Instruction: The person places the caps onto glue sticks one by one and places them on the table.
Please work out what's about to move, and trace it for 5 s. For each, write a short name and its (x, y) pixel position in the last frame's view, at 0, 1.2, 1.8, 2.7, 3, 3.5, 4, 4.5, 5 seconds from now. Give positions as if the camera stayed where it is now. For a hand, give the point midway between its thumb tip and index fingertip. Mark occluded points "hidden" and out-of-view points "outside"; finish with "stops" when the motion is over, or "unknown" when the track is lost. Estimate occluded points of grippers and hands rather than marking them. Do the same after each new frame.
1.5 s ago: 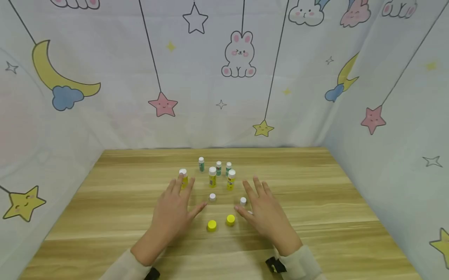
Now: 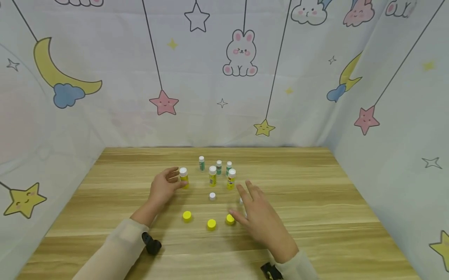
yellow glue stick: (184, 178) (184, 177) (183, 176) (188, 178) (188, 178) (190, 179) (191, 184) (193, 184) (199, 187)
yellow glue stick cap: (230, 220) (230, 220) (230, 220) (229, 220) (229, 220) (229, 219) (232, 210) (233, 201) (233, 194)
left hand: (180, 173) (183, 174) (181, 172) (186, 173) (187, 175) (188, 178) (190, 181) (193, 183) (197, 187)
right hand: (230, 195) (229, 196) (226, 203) (222, 219) (223, 219) (223, 218) (226, 209) (227, 201) (228, 195)

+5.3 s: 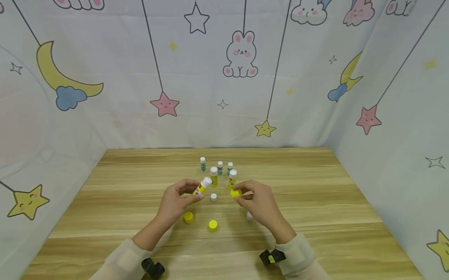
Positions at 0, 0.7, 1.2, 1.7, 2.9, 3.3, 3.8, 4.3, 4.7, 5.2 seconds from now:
yellow glue stick: (201, 189) (203, 193) (204, 195) (204, 194) (207, 194) (208, 195) stops
left hand: (199, 189) (203, 192) (204, 194) (204, 193) (205, 193) (207, 194) stops

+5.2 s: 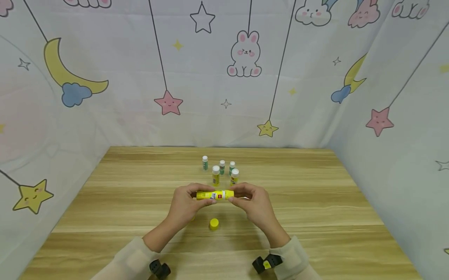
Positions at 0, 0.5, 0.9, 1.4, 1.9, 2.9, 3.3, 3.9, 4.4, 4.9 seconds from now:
yellow glue stick: (213, 195) (213, 195) (214, 195) (214, 196) (215, 197) (219, 194) (227, 191) (244, 186) (265, 182) (283, 178)
yellow glue stick cap: (229, 194) (230, 194) (230, 195) (230, 195) (230, 196) (235, 192) (242, 189) (257, 183) (277, 177) (290, 172)
left hand: (212, 194) (212, 195) (213, 195) (214, 194) (214, 196) (213, 193) (211, 191) (208, 189) stops
right hand: (225, 193) (225, 194) (225, 193) (225, 193) (225, 194) (230, 191) (237, 187) (252, 182) (269, 175) (281, 171)

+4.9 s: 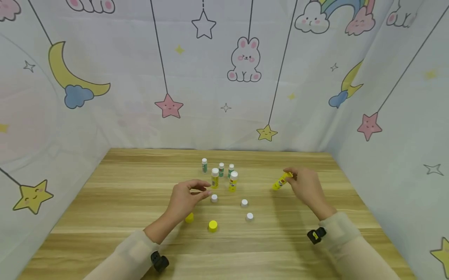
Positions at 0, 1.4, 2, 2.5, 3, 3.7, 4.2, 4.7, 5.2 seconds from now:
yellow glue stick: (281, 182) (313, 179) stops
yellow glue stick cap: (288, 176) (319, 172) stops
left hand: (208, 188) (205, 182) (207, 177) (210, 177) (212, 178) (213, 177) (212, 177) stops
right hand: (279, 174) (311, 170) (311, 169) (313, 169) (308, 172) (297, 178) (293, 178) (284, 181) (278, 182)

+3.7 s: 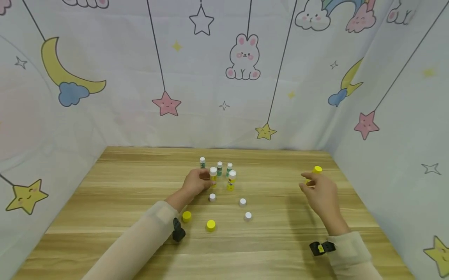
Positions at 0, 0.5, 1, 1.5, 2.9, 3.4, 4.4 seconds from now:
yellow glue stick: (213, 178) (212, 178) (209, 179) (209, 179) (202, 184) (197, 187) (190, 190)
left hand: (211, 177) (209, 176) (207, 176) (207, 178) (200, 185) (195, 186) (187, 189)
right hand: (296, 178) (291, 178) (282, 181) (276, 182) (253, 189) (238, 197) (201, 223)

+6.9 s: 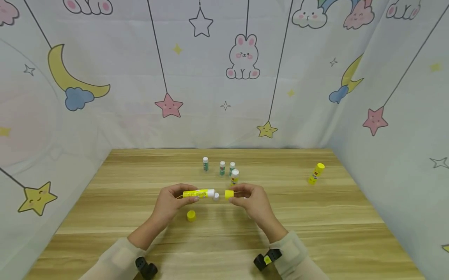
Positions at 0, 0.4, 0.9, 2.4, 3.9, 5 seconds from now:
yellow glue stick: (199, 194) (199, 194) (199, 193) (204, 194) (208, 195) (208, 196)
left hand: (195, 192) (195, 192) (195, 191) (200, 192) (203, 193) (204, 194)

